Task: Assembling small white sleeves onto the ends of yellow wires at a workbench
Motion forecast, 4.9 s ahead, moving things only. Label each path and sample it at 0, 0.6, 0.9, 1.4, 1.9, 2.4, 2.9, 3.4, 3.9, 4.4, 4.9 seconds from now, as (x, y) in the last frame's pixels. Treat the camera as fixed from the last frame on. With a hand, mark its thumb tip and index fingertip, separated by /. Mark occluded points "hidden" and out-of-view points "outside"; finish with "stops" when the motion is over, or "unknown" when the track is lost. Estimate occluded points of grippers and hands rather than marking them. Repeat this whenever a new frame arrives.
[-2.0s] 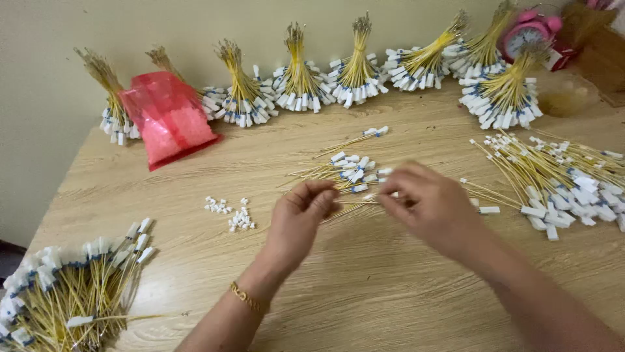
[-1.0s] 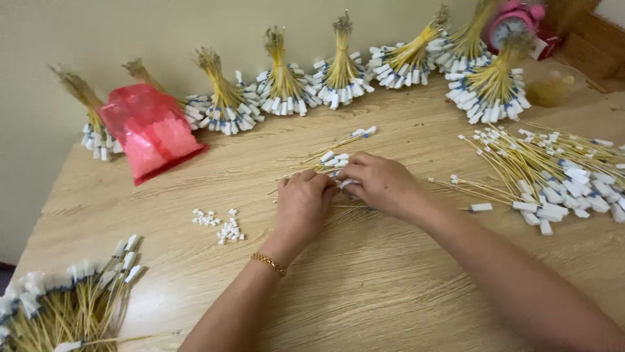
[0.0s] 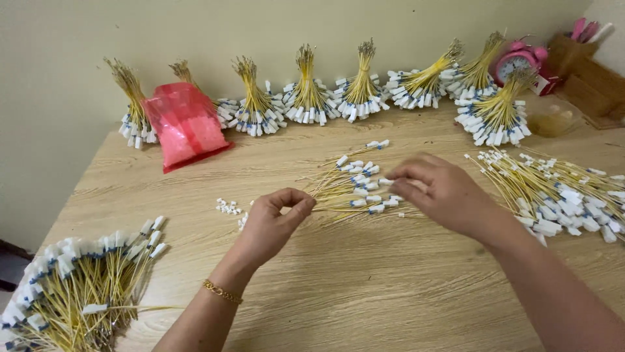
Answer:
yellow wire with white connector: (342, 194) (343, 213) (339, 212) (340, 202) (349, 203) (364, 205) (368, 203) (372, 201) (372, 205) (378, 202) (378, 197)
small white sleeve: hidden hidden hidden hidden (308, 205) (327, 207) (326, 209) (327, 210) (325, 208) (328, 209) (330, 210)
left hand: (310, 203)/(313, 203) (334, 227)/(330, 235) (326, 233)/(323, 242) (265, 225)/(261, 222) (308, 207)/(304, 198) (319, 209)/(322, 199) (320, 212)/(325, 202) (322, 212)/(325, 204) (318, 210)/(322, 202) (319, 210)/(324, 204) (322, 212)/(327, 205)
right hand: (389, 182)/(387, 179) (346, 227)/(340, 229) (341, 216)/(345, 228) (335, 201)/(333, 203) (330, 205)/(326, 206) (340, 208)/(341, 209) (340, 205)/(341, 209) (342, 204)/(342, 211) (333, 215)/(330, 214) (339, 212)/(339, 212) (342, 207)/(349, 213)

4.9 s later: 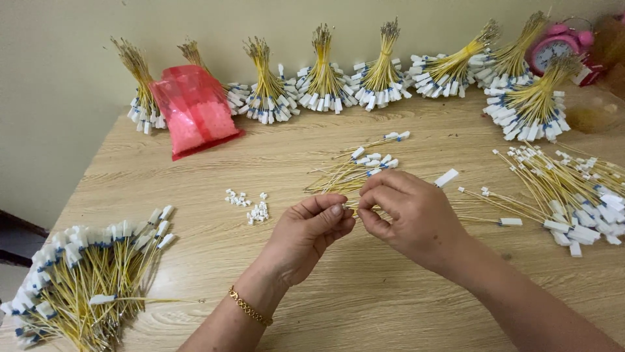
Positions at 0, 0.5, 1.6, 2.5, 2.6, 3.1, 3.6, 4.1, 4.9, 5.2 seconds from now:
yellow wire with white connector: (400, 196) (407, 199) (506, 208) hidden hidden hidden hidden hidden hidden hidden
yellow wire with white connector: hidden hidden hidden (359, 206) (352, 202) (361, 200) (346, 212) (346, 205) (347, 210) (345, 212)
left hand: (338, 208)/(343, 201) (344, 211)/(347, 203) (355, 209)/(351, 204) (359, 214)/(363, 210) (339, 211)/(342, 209) (327, 205)/(328, 210) (342, 224)/(342, 228) (270, 196)/(263, 190) (262, 202)/(267, 200) (267, 199)/(267, 199)
right hand: (361, 205)/(368, 211) (363, 204)/(368, 212) (452, 192)/(455, 186) (384, 208)/(379, 205) (404, 211)/(397, 204) (403, 198)/(397, 195) (359, 207)/(366, 218) (360, 207)/(363, 215) (360, 219)/(358, 223) (355, 222)/(355, 223)

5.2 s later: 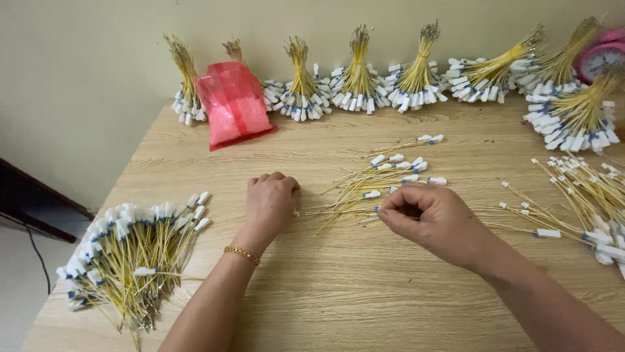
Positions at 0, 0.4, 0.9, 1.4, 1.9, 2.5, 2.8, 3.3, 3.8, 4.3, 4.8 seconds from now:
yellow wire with white connector: (376, 208) (407, 214) (418, 211) (424, 206) (427, 203) (426, 203) (425, 205) (427, 202) (431, 206) (432, 207) (435, 215)
small white sleeve: hidden (358, 206) (367, 203) (368, 206) (371, 207) (375, 206) (370, 206) (372, 206) (375, 208) (376, 209) (380, 209)
left hand: (296, 193)/(296, 192) (354, 201)/(362, 193) (356, 201)/(366, 198) (358, 201)/(369, 200) (361, 203)/(372, 203) (368, 209)/(371, 210) (361, 204)/(366, 198) (360, 203)/(365, 200) (365, 206)/(368, 205) stops
right hand: (385, 219)/(385, 220) (382, 214)/(381, 217) (388, 210)/(390, 213) (393, 207)/(393, 214) (395, 207)/(398, 218) (384, 210)/(384, 211) (384, 219)/(375, 208) (389, 210)/(396, 210) (392, 210)/(398, 211) stops

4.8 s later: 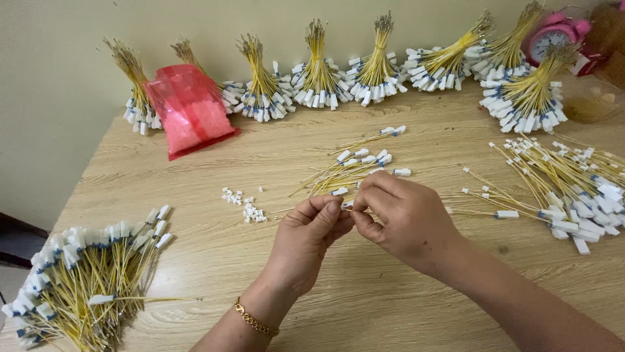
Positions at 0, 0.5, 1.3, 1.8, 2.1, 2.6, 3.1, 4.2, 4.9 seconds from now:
yellow wire with white connector: (398, 207) (407, 209) (483, 179) hidden hidden hidden hidden hidden hidden
yellow wire with white connector: (364, 142) (364, 142) (364, 142) (369, 142) (366, 144) (346, 193) (338, 211) (338, 208) (386, 204)
small white sleeve: (345, 206) (357, 202) hidden hidden hidden hidden hidden hidden hidden
left hand: (335, 207)/(337, 205) (349, 199)/(351, 196) (359, 143)/(353, 137) (355, 149)/(351, 152) (348, 149)/(346, 151) (322, 193)/(324, 193) (332, 216)/(333, 218) (266, 186)/(265, 185) (331, 200)/(338, 192)
right hand: (359, 206)/(363, 210) (367, 207)/(376, 210) (429, 165)/(430, 162) (400, 148)/(402, 136) (394, 143)/(392, 143) (379, 195)/(372, 193) (340, 217)/(335, 219) (349, 208)/(346, 211) (353, 208)/(355, 207)

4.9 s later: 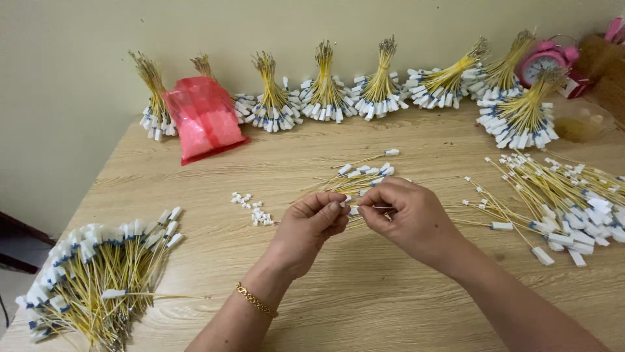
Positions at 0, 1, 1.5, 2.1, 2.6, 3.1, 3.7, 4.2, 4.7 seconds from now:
yellow wire with white connector: (391, 207) (397, 198) (397, 199) (395, 203) (396, 207) (400, 203) (402, 205) (404, 207) (405, 212)
small white sleeve: (345, 203) (348, 207) (351, 208) (354, 210) (347, 204) (351, 206) (353, 208) (355, 208) (359, 208)
right hand: (361, 210)/(362, 210) (364, 201)/(367, 209) (365, 205)/(368, 211) (360, 207)/(363, 213) (357, 210)/(355, 210) (366, 204)/(373, 211) (367, 203)/(373, 212) (370, 203)/(376, 214) (368, 206)/(377, 215)

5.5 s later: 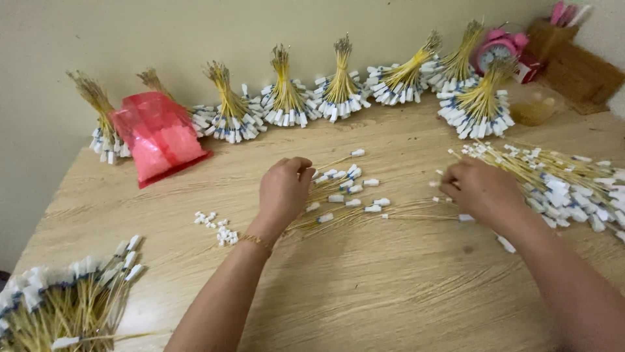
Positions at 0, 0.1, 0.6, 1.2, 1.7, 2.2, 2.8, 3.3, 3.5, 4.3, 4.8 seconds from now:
yellow wire with white connector: (326, 165) (326, 165) (331, 162) (330, 167) (319, 217) (330, 236) (328, 227) (322, 235) (334, 215) (323, 223) (354, 221)
yellow wire with white connector: (426, 216) (426, 216) (423, 199) (484, 198) hidden hidden hidden hidden hidden hidden hidden
left hand: (312, 170)/(309, 167) (324, 161)/(319, 164) (323, 166)/(318, 165) (322, 171)/(318, 175) (321, 225)/(320, 209) (336, 231)/(342, 230) (314, 233)/(316, 236) (322, 233)/(316, 245) (310, 228)/(308, 229) (246, 208)/(242, 206) (314, 222)/(319, 210)
right hand: (440, 185)/(445, 185) (448, 189)/(449, 191) (386, 212)/(393, 206) (448, 186)/(454, 177) (363, 206)/(356, 201) (350, 219)/(341, 202) (348, 214)/(345, 205) (335, 221)/(337, 232) (341, 206)/(345, 217) (332, 227)/(327, 226) (334, 226)/(333, 223)

